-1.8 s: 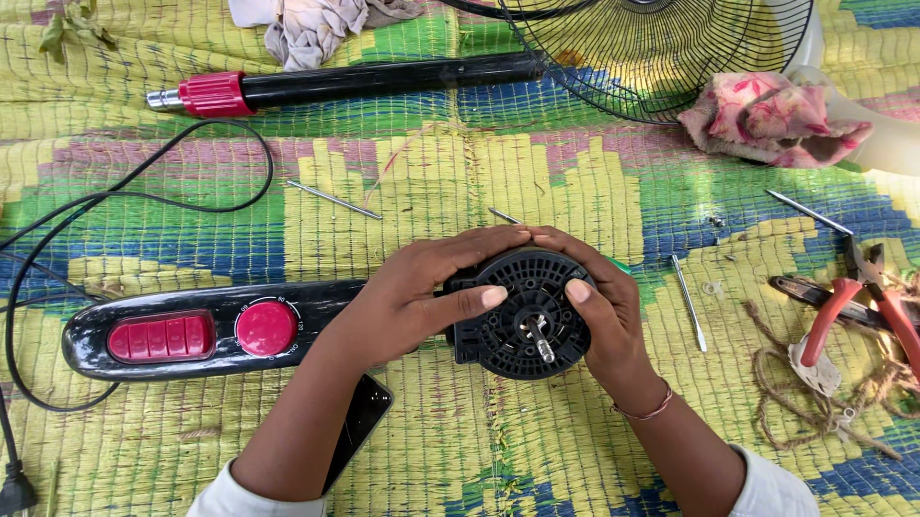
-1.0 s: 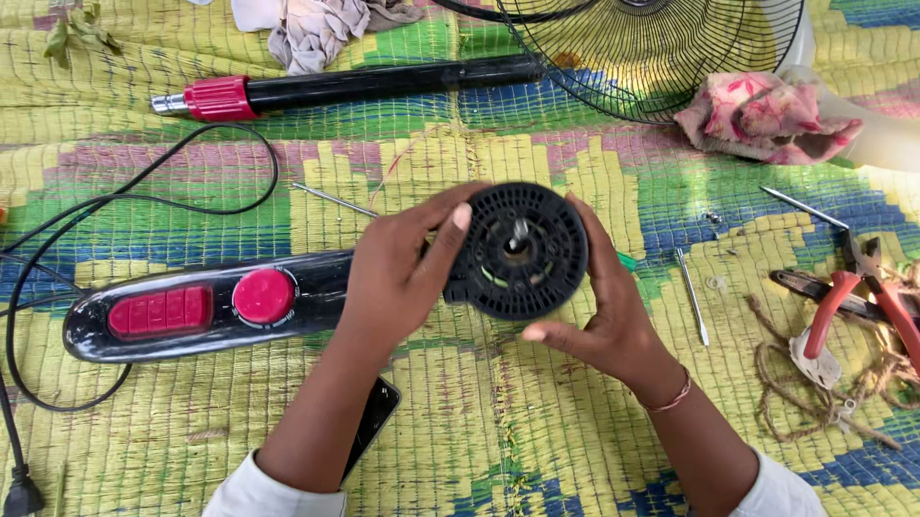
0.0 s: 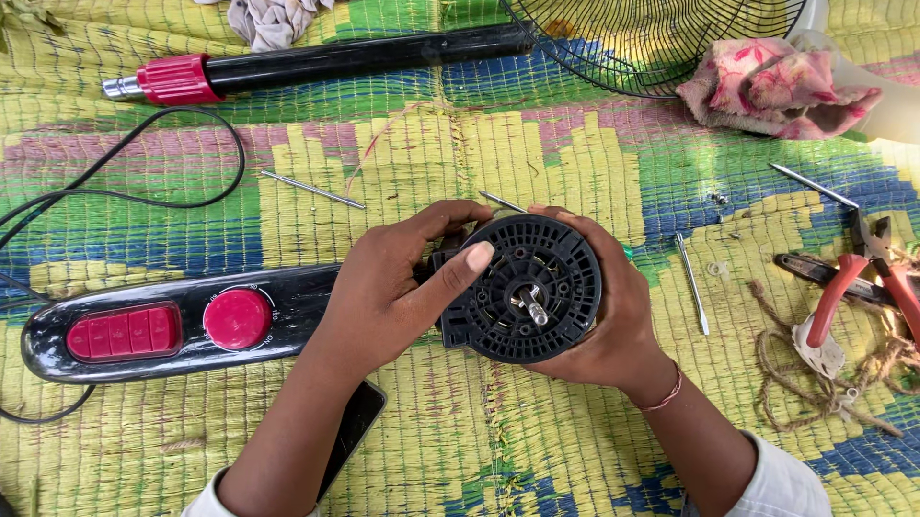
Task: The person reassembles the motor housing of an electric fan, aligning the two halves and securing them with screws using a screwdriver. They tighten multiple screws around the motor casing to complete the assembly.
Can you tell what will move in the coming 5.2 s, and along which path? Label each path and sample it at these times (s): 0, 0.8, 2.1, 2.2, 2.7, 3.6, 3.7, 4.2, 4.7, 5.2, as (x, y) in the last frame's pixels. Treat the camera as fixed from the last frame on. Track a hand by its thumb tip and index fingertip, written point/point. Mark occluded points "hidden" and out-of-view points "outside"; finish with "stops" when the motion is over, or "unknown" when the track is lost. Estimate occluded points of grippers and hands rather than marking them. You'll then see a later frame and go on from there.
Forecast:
black fan motor housing with control column: (523, 290) (533, 307) (532, 330) (532, 335) (526, 317) (530, 309) (533, 309) (527, 310) (519, 297) (511, 293)
left hand: (486, 251)/(483, 221) (548, 302)/(519, 209) (504, 412)/(538, 339) (500, 427)/(539, 350) (518, 396)/(525, 336) (526, 385)/(527, 322) (523, 386)/(534, 324) (521, 390)/(575, 287) (529, 338)/(572, 299) (529, 331)/(560, 298)
right hand: (503, 352)/(561, 216) (513, 371)/(572, 226) (541, 403)/(568, 252) (548, 406)/(564, 260) (646, 317)/(645, 224) (721, 235)/(735, 226) (727, 230)/(736, 218) (585, 353)/(591, 346) (532, 379)/(537, 353) (532, 368)/(530, 338)

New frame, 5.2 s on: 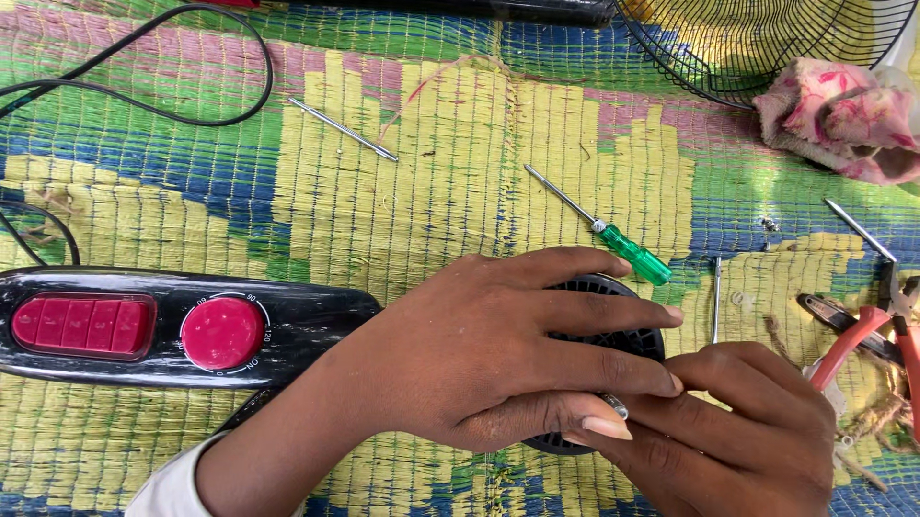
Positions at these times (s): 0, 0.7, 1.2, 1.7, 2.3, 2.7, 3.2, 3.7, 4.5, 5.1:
black fan motor housing with control column: (586, 359) (587, 368) (595, 366) (622, 370) (617, 400) (620, 406) (601, 386) stops
green-handled screwdriver: (609, 236) (609, 236) (609, 236) (609, 236) (787, 264) hidden outside outside outside outside
small silver screw: hidden hidden (583, 413) (619, 415) (612, 439) (610, 440) hidden hidden hidden hidden
left hand: (612, 428)/(651, 380) (617, 419)/(644, 384) (628, 400)/(664, 372) (621, 361)/(631, 327) (628, 392)/(657, 316) (613, 404)/(666, 316) (614, 430)/(651, 346) (610, 435)/(648, 354) (611, 446)/(658, 345) (611, 440)/(661, 349)
right hand: (575, 429)/(584, 400) (590, 434)/(598, 419) (807, 322)/(827, 316) (752, 282)/(789, 308) (850, 305)/(883, 269) unknown

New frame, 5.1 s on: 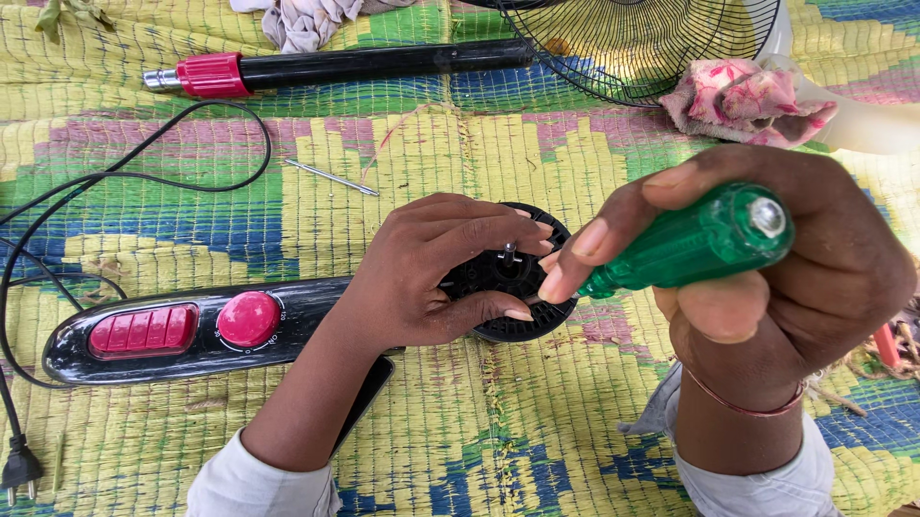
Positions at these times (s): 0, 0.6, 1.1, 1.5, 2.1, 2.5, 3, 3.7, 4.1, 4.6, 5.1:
black fan motor housing with control column: (512, 274) (512, 273) (515, 274) (514, 274) (516, 275) (515, 275) (499, 278) (504, 279) (503, 280) (499, 282) (479, 300)
green-handled screwdriver: (664, 250) (660, 246) (658, 239) (664, 243) (682, 236) (663, 239) (586, 256) (604, 255) (596, 255) (560, 274) (555, 288)
left hand: (529, 318)/(536, 235) (529, 318)/(535, 235) (529, 309)/(535, 234) (528, 319)/(536, 237) (532, 315)/(539, 235) (531, 319)/(539, 236) (512, 303)/(531, 232) (523, 311)/(539, 235) (522, 345)/(542, 234) (607, 429)/(559, 238) (587, 329)/(572, 234)
right hand: (704, 297)/(676, 173) (711, 297)/(678, 175) (708, 278)/(685, 159) (711, 287)/(692, 161) (755, 291)/(699, 169) (715, 285)/(681, 161) (567, 307)/(538, 268) (537, 311)/(547, 288) (519, 314)/(544, 286) (493, 314)/(528, 282) (504, 320)/(520, 288)

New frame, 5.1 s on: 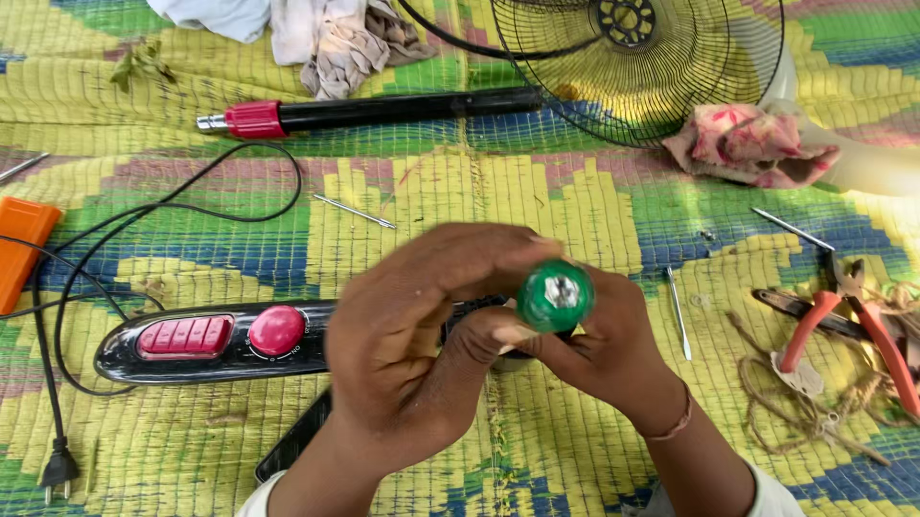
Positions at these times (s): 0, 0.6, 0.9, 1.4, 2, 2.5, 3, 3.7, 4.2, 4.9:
black fan motor housing with control column: (489, 313) (524, 306) (512, 310) (526, 292) (570, 382) (567, 386) (551, 355) (507, 311) (523, 325) (523, 318)
green-handled screwdriver: (552, 297) (522, 260) (572, 290) (503, 336) (541, 338) (585, 355) (571, 379) (564, 313) (559, 267) (595, 243)
left hand: (549, 305)/(543, 235) (539, 296)/(517, 186) (529, 278)/(592, 251) (539, 318)/(568, 268) (579, 345)/(549, 391) (680, 431)/(590, 428) (690, 470)/(593, 449) (714, 271)/(732, 269) (736, 221)/(679, 303) (751, 213)/(635, 292)
right hand: (511, 332)/(527, 303) (531, 332)/(535, 320) (540, 358)/(538, 328) (545, 358)/(550, 341) (574, 413)/(549, 383) (589, 400)/(547, 348) (572, 387)/(536, 323) (524, 298)/(517, 277) (558, 317)/(531, 297) (554, 306)/(541, 303)

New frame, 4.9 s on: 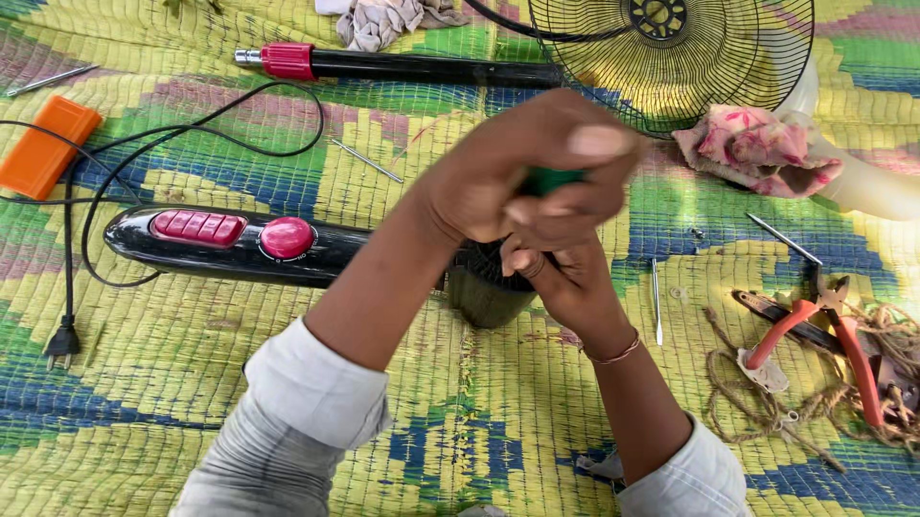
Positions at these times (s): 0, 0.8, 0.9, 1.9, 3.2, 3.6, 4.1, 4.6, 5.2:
black fan motor housing with control column: (492, 273) (484, 274) (484, 273) (493, 289) (472, 246) (489, 234) (491, 288) (477, 250) (485, 290)
green-handled screwdriver: (546, 184) (545, 157) (550, 170) (568, 167) (584, 120) (601, 135) (596, 209) (586, 206) (575, 203)
left hand: (620, 100)/(553, 201) (589, 56)/(574, 176) (582, 49)/(591, 159) (596, 73)/(631, 130) (549, 79)/(611, 109) (656, 89)/(625, 178) (668, 157)/(637, 229) (584, 49)/(624, 114) (624, 123)/(648, 202)
right hand: (518, 260)/(512, 265) (498, 258)/(500, 265) (497, 256)/(498, 261) (493, 270)/(490, 265) (509, 234)/(512, 223) (523, 238)/(537, 189) (511, 265)/(513, 254) (512, 247)/(515, 229) (498, 272)/(500, 269)

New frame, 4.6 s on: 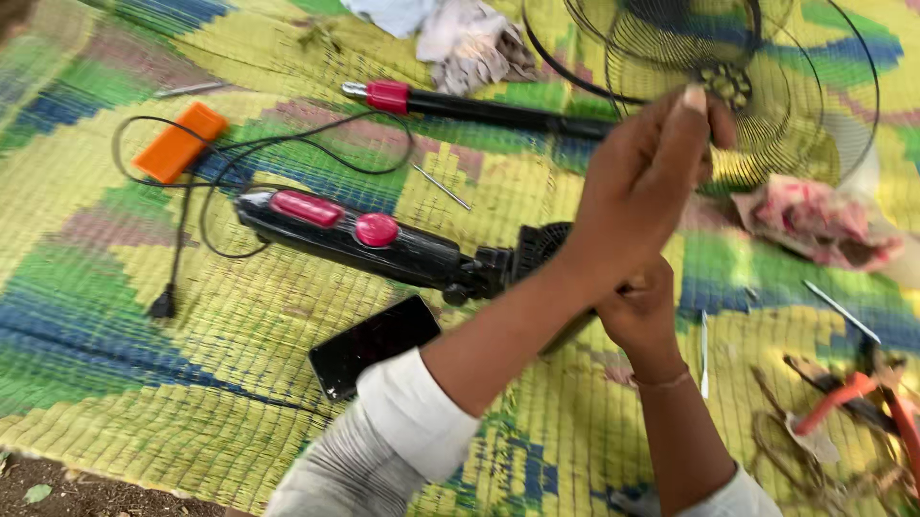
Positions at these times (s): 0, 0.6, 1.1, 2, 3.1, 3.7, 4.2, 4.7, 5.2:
black fan motor housing with control column: (546, 266) (549, 304) (550, 286) (555, 280) (554, 299) (549, 294) (554, 297) (554, 289) (556, 308)
green-handled screwdriver: (669, 233) (659, 229) (672, 154) (636, 267) (703, 254) (703, 248) (694, 240) (694, 216) (639, 216)
left hand: (697, 95)/(721, 154) (734, 156)/(739, 230) (673, 109)/(656, 195) (579, 151)/(637, 180) (571, 323)/(580, 285) (557, 354)/(548, 212) (550, 365)/(546, 251) (554, 312)/(553, 251) (556, 327)/(559, 267)
right hand: (581, 267)/(585, 251) (566, 288)/(565, 286) (564, 272)/(565, 260) (579, 294)/(577, 280) (612, 251)/(593, 254) (614, 255)/(594, 259) (605, 248)/(587, 256) (597, 244)/(586, 240) (639, 247)/(627, 234)

